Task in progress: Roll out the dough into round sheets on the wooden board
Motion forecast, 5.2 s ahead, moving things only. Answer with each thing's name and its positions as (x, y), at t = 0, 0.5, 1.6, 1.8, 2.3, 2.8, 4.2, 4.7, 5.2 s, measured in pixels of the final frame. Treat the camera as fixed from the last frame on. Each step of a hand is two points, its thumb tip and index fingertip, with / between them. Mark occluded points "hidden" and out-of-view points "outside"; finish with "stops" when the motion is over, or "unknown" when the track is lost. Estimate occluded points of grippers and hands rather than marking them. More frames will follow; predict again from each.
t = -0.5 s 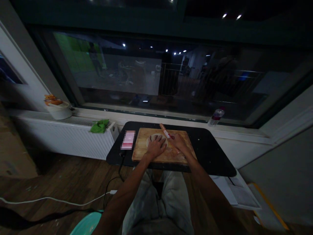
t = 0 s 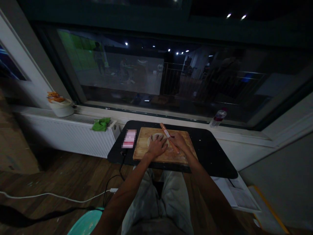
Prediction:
wooden rolling pin with red and white label: (170, 138) (169, 138) (170, 137) (172, 136) (174, 132) (177, 130) (173, 137) (171, 135) (168, 134)
flat round piece of dough: (158, 141) (158, 141) (158, 141) (158, 141) (158, 141) (158, 141) (165, 142) stops
left hand: (167, 144)/(167, 140) (167, 144)/(167, 139) (167, 144)/(167, 139) (167, 144)/(167, 139) (166, 144)/(167, 139) (165, 143)/(162, 137) (171, 149)/(172, 143) stops
right hand: (167, 137)/(167, 137) (167, 136)/(167, 139) (169, 136)/(169, 138) (169, 135)/(169, 135) (171, 132)/(172, 133) (177, 130)/(175, 131) (173, 137)/(171, 135) (171, 136)/(169, 136) (170, 134)/(168, 135)

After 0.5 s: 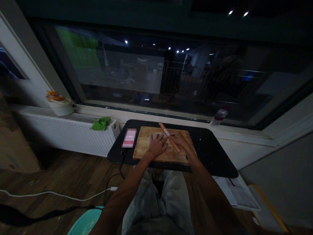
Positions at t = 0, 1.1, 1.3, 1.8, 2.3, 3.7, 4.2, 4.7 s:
wooden rolling pin with red and white label: (169, 137) (170, 137) (172, 135) (174, 131) (177, 130) (173, 136) (171, 135) (168, 133)
flat round piece of dough: (158, 140) (158, 140) (158, 140) (158, 141) (158, 140) (165, 142) stops
left hand: (167, 144)/(167, 139) (167, 143)/(167, 138) (167, 143)/(167, 139) (166, 144)/(167, 138) (166, 143)/(162, 136) (172, 148)/(172, 142) stops
right hand: (167, 136)/(167, 138) (169, 135)/(169, 137) (169, 135)/(170, 134) (171, 131)/(172, 132) (177, 129)/(175, 131) (173, 136)/(171, 134) (171, 135)/(169, 135) (170, 133)/(168, 134)

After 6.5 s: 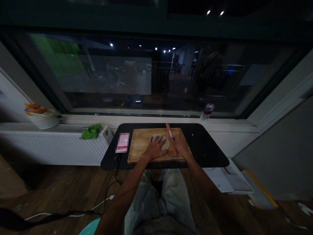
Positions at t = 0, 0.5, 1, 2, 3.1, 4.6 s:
wooden rolling pin with red and white label: (172, 139) (173, 138) (168, 139) (158, 141) (157, 142) (157, 139)
left hand: (167, 149)/(166, 141) (165, 142)/(158, 135) (154, 136)/(152, 134) (149, 130)/(148, 126) (149, 137)/(149, 131) (148, 131)/(147, 127)

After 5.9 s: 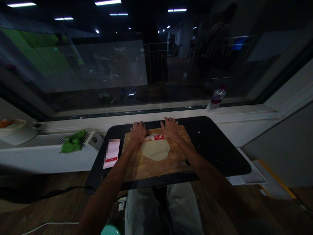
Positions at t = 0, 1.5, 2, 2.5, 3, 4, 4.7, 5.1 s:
wooden rolling pin with red and white label: (155, 138) (156, 148) (156, 141) (155, 137) (156, 141) (155, 138) (154, 136) (155, 139)
left hand: (143, 126)/(143, 123) (143, 146)/(144, 138) (144, 133)/(143, 128) (144, 126)/(144, 123) (143, 133)/(143, 127) (142, 130)/(140, 126) (142, 128)/(141, 125) (143, 134)/(142, 130)
right hand: (162, 122)/(164, 120) (168, 143)/(168, 135) (165, 130)/(166, 124) (165, 122)/(165, 120) (166, 132)/(167, 124) (163, 122)/(164, 120) (162, 122)/(163, 120) (165, 129)/(165, 123)

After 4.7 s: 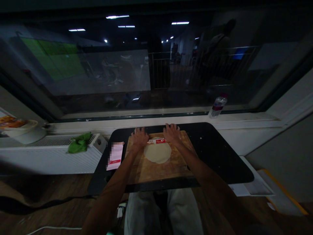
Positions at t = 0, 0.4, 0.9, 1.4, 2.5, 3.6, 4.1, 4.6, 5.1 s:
wooden rolling pin with red and white label: (156, 141) (158, 144) (157, 142) (156, 139) (159, 149) (167, 138) (167, 138) (166, 140) (159, 147)
left hand: (145, 133)/(144, 129) (145, 139)/(145, 134) (145, 135)/(144, 130) (145, 130)/(145, 126) (147, 149)/(148, 144) (166, 154)/(162, 142) (168, 154)/(155, 144) (169, 162)/(166, 149) (146, 145)/(146, 143)
right hand: (165, 128)/(166, 126) (167, 134)/(167, 128) (166, 129)/(167, 127) (165, 124)/(166, 124) (168, 146)/(166, 141) (175, 144)/(174, 138) (174, 144)/(173, 138) (174, 144)/(172, 138) (169, 150)/(165, 144)

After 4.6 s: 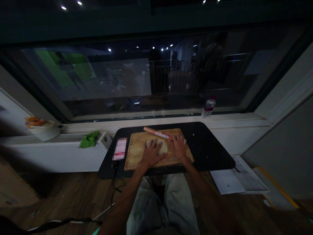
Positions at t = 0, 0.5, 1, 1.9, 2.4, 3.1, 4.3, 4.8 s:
wooden rolling pin with red and white label: (163, 136) (157, 142) (157, 147) (155, 141) stops
left hand: (165, 154)/(163, 144) (146, 139)/(147, 138) (145, 144)/(147, 140) (145, 131)/(144, 128) (146, 129)/(144, 127) (143, 131)/(143, 130) (145, 141)/(146, 136) (145, 137)/(145, 134)
right hand: (170, 139)/(169, 135) (166, 144)/(163, 139) (166, 142)/(165, 140) (162, 129)/(164, 127) (162, 125)/(163, 125) (163, 128)/(165, 127) (165, 138)/(166, 135) (164, 135)/(165, 132)

